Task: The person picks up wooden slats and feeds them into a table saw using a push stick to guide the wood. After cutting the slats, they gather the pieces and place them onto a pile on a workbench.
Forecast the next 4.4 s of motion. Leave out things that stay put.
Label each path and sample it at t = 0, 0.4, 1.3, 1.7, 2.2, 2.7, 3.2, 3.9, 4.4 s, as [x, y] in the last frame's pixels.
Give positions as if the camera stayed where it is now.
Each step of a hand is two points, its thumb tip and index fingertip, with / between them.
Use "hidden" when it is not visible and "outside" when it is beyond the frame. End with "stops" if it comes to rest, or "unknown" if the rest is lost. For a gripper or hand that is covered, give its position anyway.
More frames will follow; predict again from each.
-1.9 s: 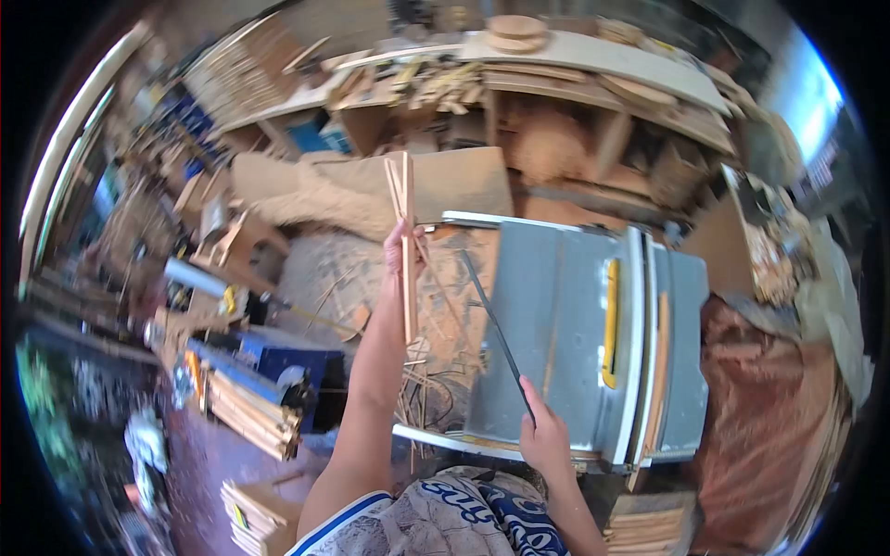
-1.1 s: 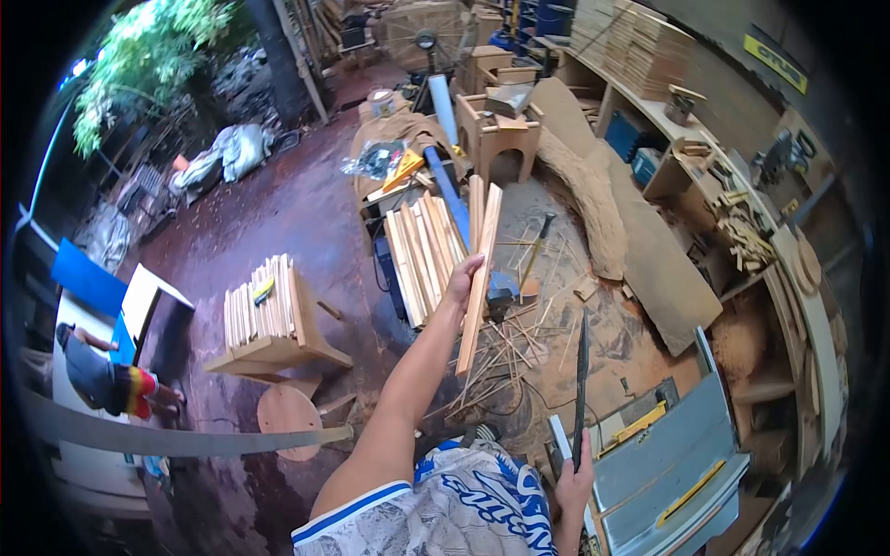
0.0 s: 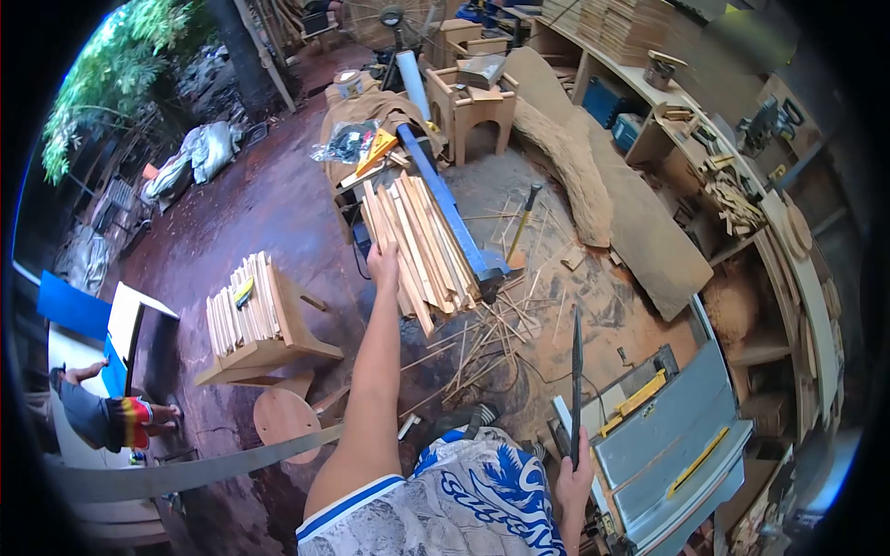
black push stick: [577, 386] [595, 408] [578, 405] [576, 404] [597, 435] [616, 473] [654, 534] outside outside
short wooden stick: [375, 222] [361, 214] [373, 245] [362, 249] [568, 304] [681, 389] [705, 449] [669, 466] [698, 496]
long wooden slat: [671, 527] [671, 527] [671, 527] [671, 527] [671, 527] [671, 527] [671, 527] [671, 531] [645, 533]
left hand: [392, 240]/[390, 239] [379, 230]/[374, 231] [389, 259]/[388, 261] [380, 264]/[379, 267] [573, 348]/[570, 348] [650, 441]/[654, 435] [674, 484]/[673, 480] [646, 486]/[640, 483] [682, 517]/[679, 517]
right hand: [570, 457]/[583, 425] [575, 473]/[594, 443] [567, 471]/[584, 441] [566, 470]/[582, 443] [589, 506]/[587, 482] [588, 528]/[583, 515] outside outside outside

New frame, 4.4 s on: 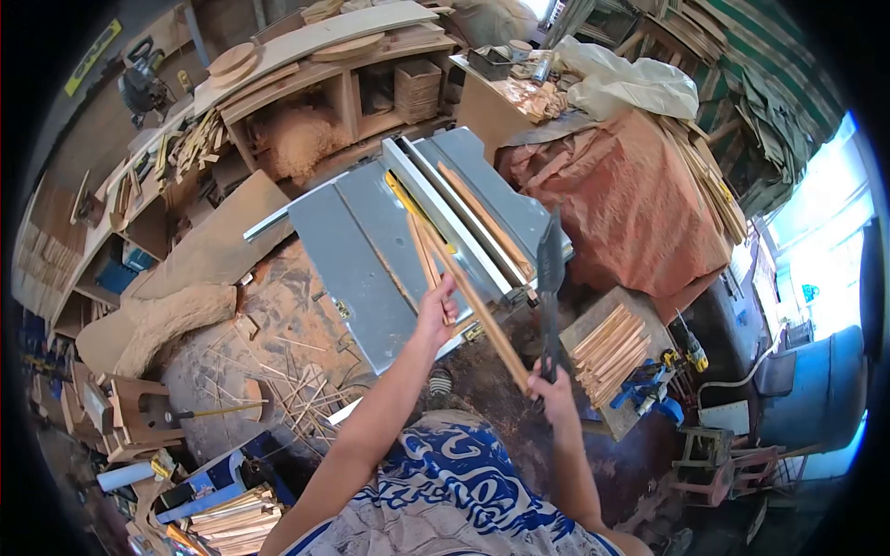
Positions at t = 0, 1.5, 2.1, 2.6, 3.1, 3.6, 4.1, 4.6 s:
black push stick: [549, 292] [568, 346] [555, 307] [544, 299] [524, 277] [514, 263] [534, 246] [521, 269]
short wooden stick: [423, 254] [440, 325] [458, 305] [457, 301] [444, 285] [434, 270] [419, 244] [429, 261]
long wooden slat: [476, 306] [496, 336] [490, 306] [486, 299] [473, 283] [463, 267] [453, 249] [455, 251]
left hand: [448, 276]/[452, 272] [426, 351]/[420, 338] [446, 327]/[444, 315] [447, 326]/[443, 313] [434, 308]/[432, 295] [424, 292]/[421, 280] [411, 264]/[410, 255] [421, 281]/[418, 270]
right hand: [529, 377]/[537, 364] [537, 395]/[542, 393] [529, 361]/[536, 360] [527, 353]/[534, 351] [513, 337]/[520, 332] [502, 321]/[511, 314] [491, 300]/[522, 289] [516, 332]/[520, 315]

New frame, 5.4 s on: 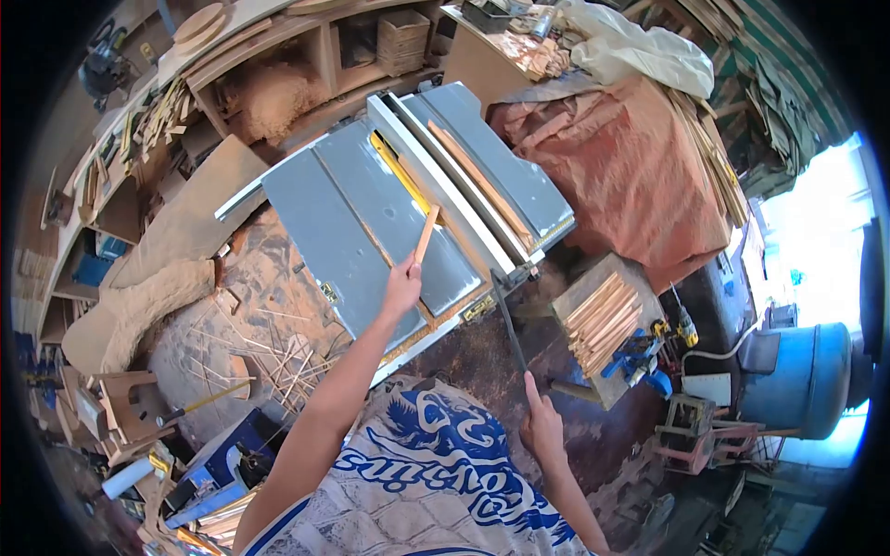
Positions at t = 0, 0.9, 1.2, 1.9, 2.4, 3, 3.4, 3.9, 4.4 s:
black push stick: [510, 331] [510, 309] [508, 314] [514, 315] [514, 306] [507, 300] [497, 287] [476, 264] [455, 237]
short wooden stick: [426, 236] [425, 229] [424, 230] [433, 230] [427, 230] [422, 227] [415, 220] [398, 199] [378, 173]
long wooden slat: [456, 225] [458, 219] [457, 220] [475, 218] [459, 217] [449, 217] [437, 204] [414, 177] [395, 155]
left hand: [416, 261]/[415, 246] [416, 256]/[414, 240] [415, 257]/[415, 240] [426, 257]/[426, 242] [418, 257]/[419, 241] [414, 255]/[409, 239] [407, 249]/[402, 233] [391, 224]/[387, 210] [374, 196]/[370, 185]
right hand: [532, 410]/[532, 369] [532, 389]/[527, 348] [525, 394]/[523, 354] [522, 382]/[525, 351] [540, 366]/[538, 340] [536, 361]/[535, 332] [527, 353]/[526, 321] [505, 327]/[505, 295] [480, 295]/[480, 264]

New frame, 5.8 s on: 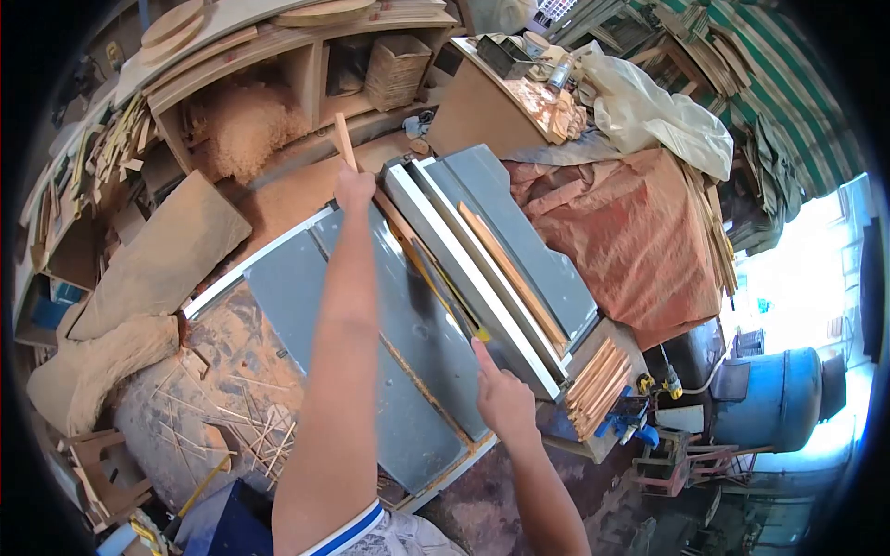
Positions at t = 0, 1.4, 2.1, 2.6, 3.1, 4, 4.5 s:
black push stick: [452, 299] [400, 549] [410, 548] outside outside [409, 548] [486, 520]
short wooden stick: [345, 143] outside outside outside outside outside outside
long wooden slat: [396, 225] outside outside outside outside outside hidden
left hand: [370, 169]/[351, 165] outside outside outside outside outside outside
right hand: [485, 375]/[482, 339] outside/[444, 547] outside/[456, 550] outside outside outside/[458, 543] [527, 541]/[527, 521]

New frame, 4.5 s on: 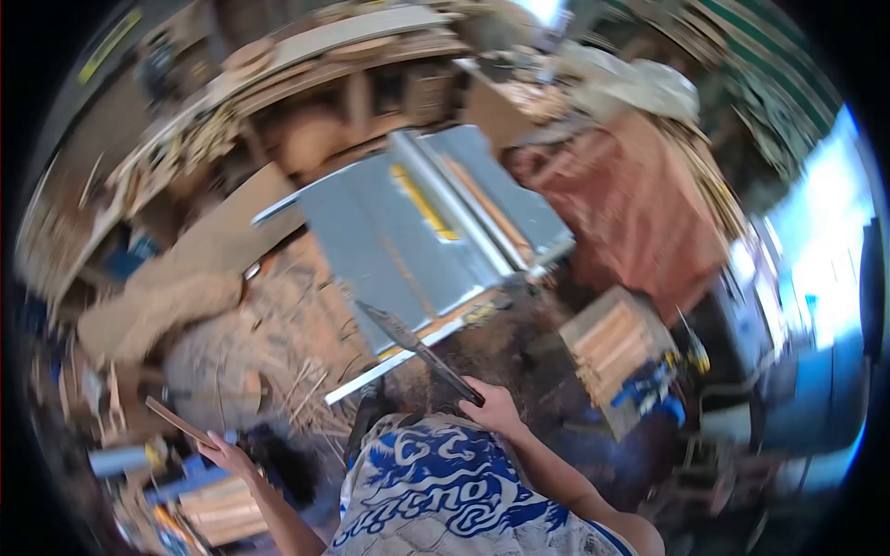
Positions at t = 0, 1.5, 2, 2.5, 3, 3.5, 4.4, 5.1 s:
black push stick: [420, 352] [585, 309] [658, 344] [653, 335] [586, 362] [553, 319] [541, 294] [528, 272]
short wooden stick: [181, 424] [478, 233] [533, 353] [522, 350] [430, 282] [475, 310] [474, 304] [461, 285]
long wooden slat: hidden [511, 256] [531, 370] [514, 366] [518, 325] [508, 310] [501, 293] [486, 275]
left hand: [208, 429]/[200, 429] [518, 269]/[508, 271] [493, 374]/[502, 366] [474, 358]/[479, 351] [420, 310]/[411, 307] [461, 331]/[455, 320] [461, 325]/[461, 317] [449, 304]/[446, 298]
right hand: [463, 400]/[466, 375] [525, 352]/[536, 354] [590, 382]/[610, 380] [580, 388]/[598, 384] [557, 386]/[563, 392] [543, 364]/[551, 365] [538, 345]/[546, 344] [523, 325]/[531, 324]

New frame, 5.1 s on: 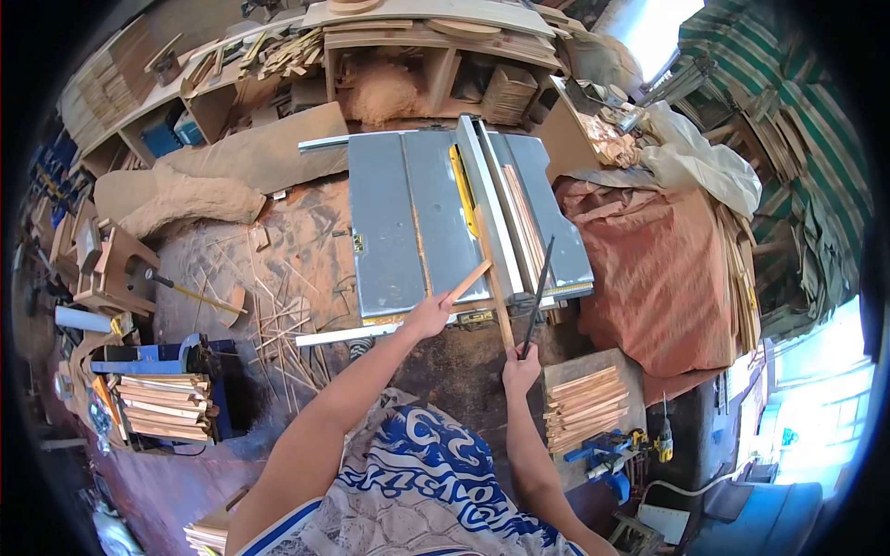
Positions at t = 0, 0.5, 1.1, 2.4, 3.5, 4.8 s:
black push stick: [537, 296] [535, 280] [528, 264] [496, 333] [502, 336] [489, 347]
short wooden stick: [467, 282] [466, 268] [463, 251] [456, 227] [460, 230] [464, 231]
long wooden slat: [495, 282] [491, 268] [487, 252] [479, 227] [495, 230] [489, 236]
left hand: [448, 296]/[448, 289] [448, 283]/[446, 275] [445, 267]/[444, 261] [441, 243]/[440, 235] [446, 245]/[446, 237] [450, 249]/[451, 244]
right hand: [511, 345]/[520, 347] [508, 330]/[516, 332] [503, 313]/[517, 311] [492, 410]/[500, 374] [482, 416]/[496, 377] [469, 415]/[479, 386]

